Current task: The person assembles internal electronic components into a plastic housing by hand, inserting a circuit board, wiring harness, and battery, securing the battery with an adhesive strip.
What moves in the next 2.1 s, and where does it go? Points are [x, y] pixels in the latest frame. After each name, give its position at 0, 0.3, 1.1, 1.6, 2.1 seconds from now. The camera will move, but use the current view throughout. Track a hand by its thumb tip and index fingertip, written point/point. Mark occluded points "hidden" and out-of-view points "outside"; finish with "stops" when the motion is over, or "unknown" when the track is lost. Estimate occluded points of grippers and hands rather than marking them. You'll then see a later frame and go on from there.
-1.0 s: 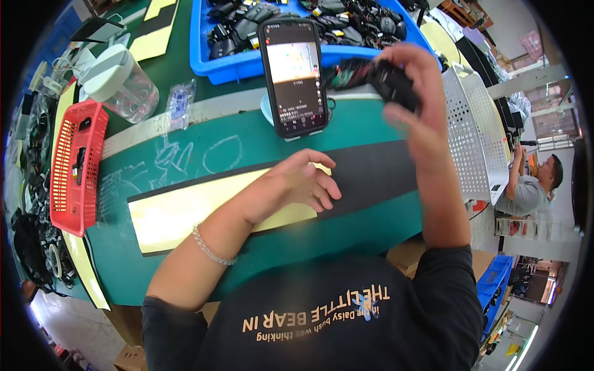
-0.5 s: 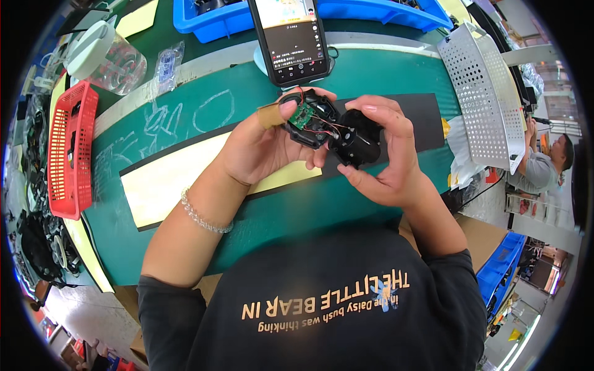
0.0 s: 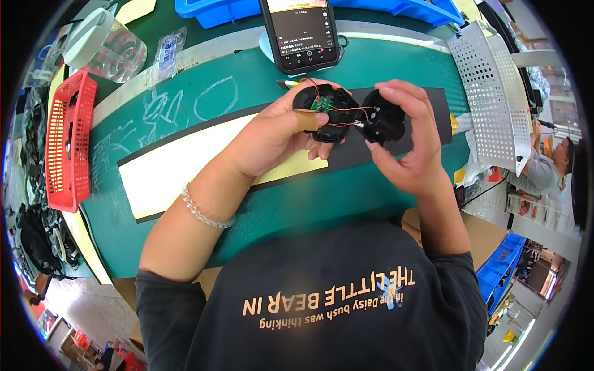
black plastic housing with wired circuit board and cover: [342, 115] [353, 118] [347, 133] [327, 117] [333, 116]
left hand: [326, 118]/[345, 94] [331, 118]/[343, 102] [327, 120]/[342, 106] [317, 105]/[331, 88] [323, 108]/[338, 92]
right hand: [379, 138]/[386, 88] [403, 124]/[382, 78] [380, 161]/[355, 108] [348, 184]/[344, 151] [361, 112]/[358, 110]

